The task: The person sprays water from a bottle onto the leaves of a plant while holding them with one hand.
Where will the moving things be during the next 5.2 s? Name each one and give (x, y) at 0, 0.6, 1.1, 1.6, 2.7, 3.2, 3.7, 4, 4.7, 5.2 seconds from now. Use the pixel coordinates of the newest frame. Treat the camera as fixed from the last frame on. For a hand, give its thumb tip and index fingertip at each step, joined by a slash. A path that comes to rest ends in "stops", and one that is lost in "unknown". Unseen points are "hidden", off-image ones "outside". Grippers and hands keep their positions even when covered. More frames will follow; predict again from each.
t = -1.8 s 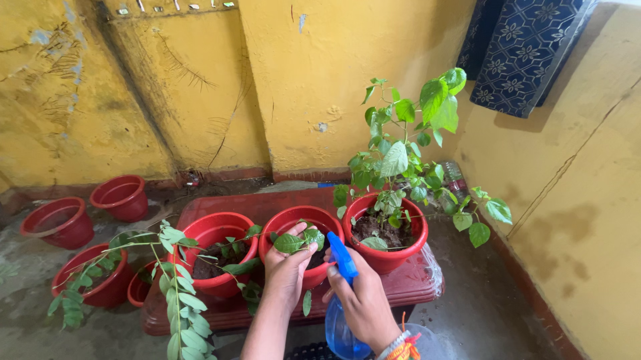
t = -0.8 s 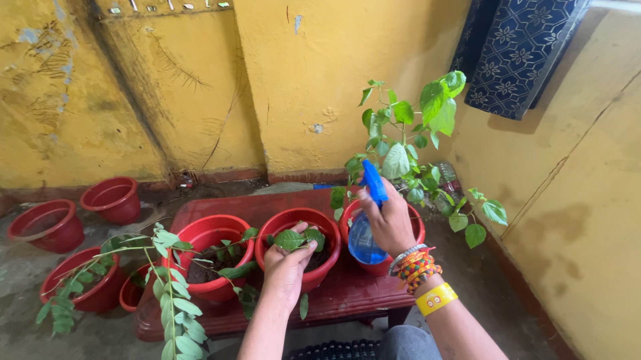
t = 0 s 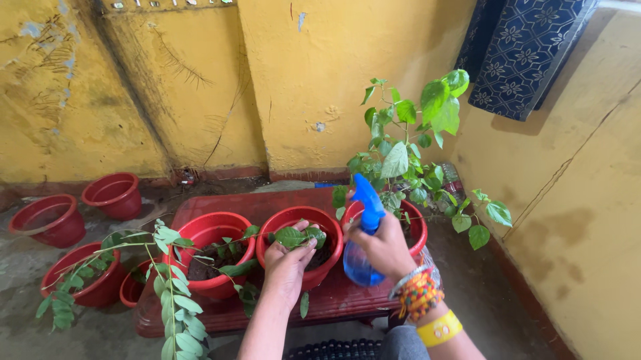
blue spray bottle: (366, 240) (340, 311) (338, 321) (338, 323) (332, 326) (333, 323) (341, 313) (342, 302) (340, 282) (340, 283)
small plant's leafy stem: (298, 237) (296, 240) (294, 244) (294, 244) (298, 242) (295, 241) (273, 240) (252, 236) (277, 246) (273, 261)
left hand: (311, 243)/(306, 223) (311, 247)/(305, 225) (309, 248)/(303, 226) (308, 247)/(303, 225) (305, 254)/(302, 226) (300, 250)/(304, 224) (284, 227)/(288, 216) (282, 234)/(266, 212) (291, 237)/(291, 229) (292, 242)/(288, 231)
right hand: (348, 229)/(347, 205) (319, 291)/(322, 267) (314, 300)/(320, 278) (312, 302)/(318, 279) (308, 305)/(316, 277) (309, 303)/(314, 267) (312, 295)/(318, 272) (313, 288)/(318, 271) (310, 270)/(312, 266) (310, 272)/(310, 268)

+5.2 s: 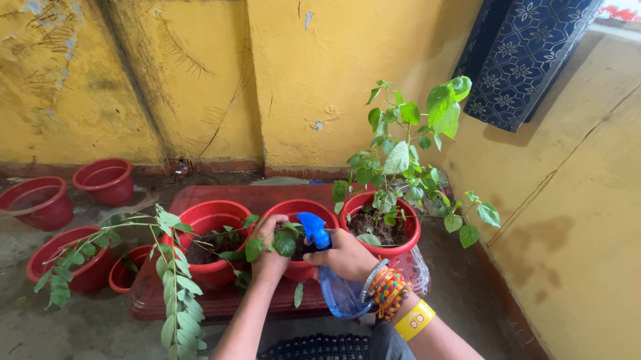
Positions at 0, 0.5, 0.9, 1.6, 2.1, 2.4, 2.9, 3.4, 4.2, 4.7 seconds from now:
blue spray bottle: (335, 271) (338, 270) (344, 268) (347, 270) (359, 262) (374, 255) (399, 260) (417, 256) (441, 252) (450, 266)
small plant's leafy stem: (271, 246) (280, 253) (281, 230) (282, 242) (287, 257) stops
tall leafy green plant: (410, 153) (410, 153) (410, 153) (410, 153) (410, 153) (410, 153) (410, 153) (410, 153) (396, 153) (402, 154)
left hand: (288, 232)/(285, 220) (286, 241)/(289, 226) (290, 216)/(284, 214) (297, 227)/(291, 215) (325, 206)/(332, 198) (336, 201)/(326, 187) (364, 205)/(366, 203) (378, 207)/(377, 208) (402, 187)/(401, 180) (420, 201)/(424, 195)
right hand: (306, 259)/(306, 256) (311, 258)/(310, 257) (318, 258)/(319, 252) (321, 260)/(325, 256) (334, 247)/(341, 244) (353, 234)/(359, 234) (380, 239)/(385, 234) (399, 234)/(408, 234) (426, 230)/(434, 229) (434, 240)/(440, 238)

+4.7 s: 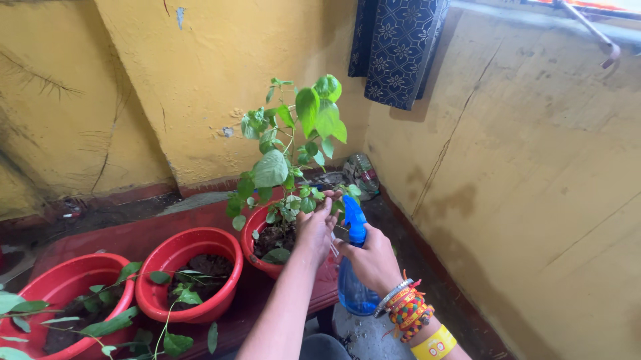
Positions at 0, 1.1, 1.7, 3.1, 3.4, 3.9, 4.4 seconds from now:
blue spray bottle: (357, 265) (366, 278) (373, 281) (367, 291) (368, 288) (370, 285) (367, 282)
right hand: (337, 242)/(345, 237) (345, 251)/(354, 240) (353, 253)/(361, 242) (341, 267)/(352, 253) (345, 262)/(353, 250) (346, 258)/(355, 235) (341, 255)/(350, 238)

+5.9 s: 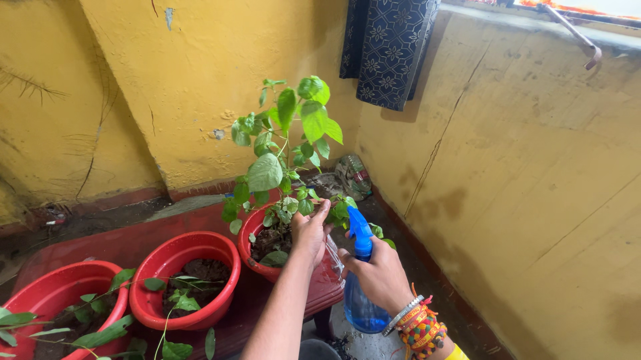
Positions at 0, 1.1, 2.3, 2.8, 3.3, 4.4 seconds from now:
right hand: (340, 251)/(348, 241) (340, 251)/(347, 241) (342, 253)/(350, 245) (338, 253)/(347, 255) stops

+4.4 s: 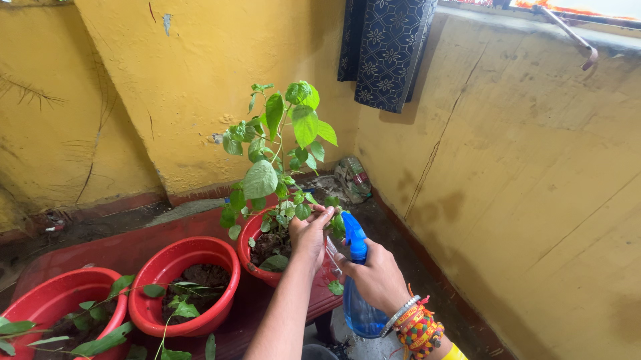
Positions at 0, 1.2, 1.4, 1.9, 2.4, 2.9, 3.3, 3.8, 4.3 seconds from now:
blue spray bottle: (363, 284) (365, 284) (366, 284) (362, 284) (355, 281) (340, 269) (338, 263) (346, 254) (349, 257)
tall leafy green plant: (277, 167) (282, 167) (283, 164) (283, 164) (283, 164) (283, 164) (276, 161) (264, 169) (278, 170)
left hand: (330, 210)/(321, 208) (325, 205)/(325, 199) (323, 205)/(323, 200) (324, 211)/(325, 200) (322, 211)/(327, 204) (292, 204)/(285, 212) (293, 191)/(239, 181) (217, 157)/(226, 156) (251, 135)/(294, 155)
right hand: (338, 257)/(346, 260) (341, 256)/(351, 250) (339, 255)/(350, 247) (336, 257)/(346, 256) (329, 256)/(337, 250) (314, 245)/(325, 237) (312, 241)/(321, 231) (321, 230)/(331, 229) (324, 231)/(333, 226)

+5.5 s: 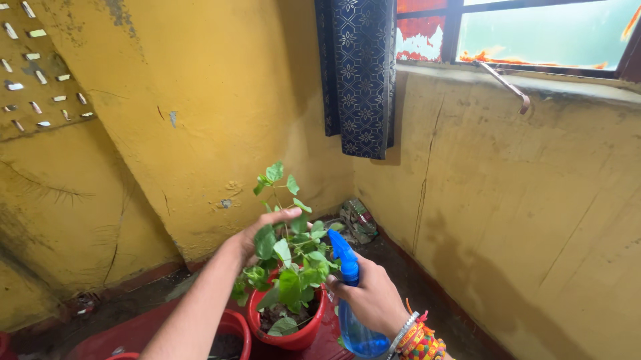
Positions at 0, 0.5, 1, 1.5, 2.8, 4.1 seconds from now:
blue spray bottle: (358, 303) (361, 298) (365, 303) (360, 307) (344, 298) (370, 297)
tall leafy green plant: (286, 247) (295, 251) (297, 255) (300, 257) (288, 258) (292, 260)
left hand: (297, 209)/(309, 227) (311, 234)/(307, 229) (316, 240)/(315, 227) (321, 241)/(319, 229) (301, 230)/(305, 223) (268, 208)/(304, 224)
right hand: (330, 278)/(331, 266) (334, 283)/(332, 275) (338, 288)/(338, 281) (331, 291)/(331, 280) (315, 283)/(314, 271) (338, 286)/(335, 276)

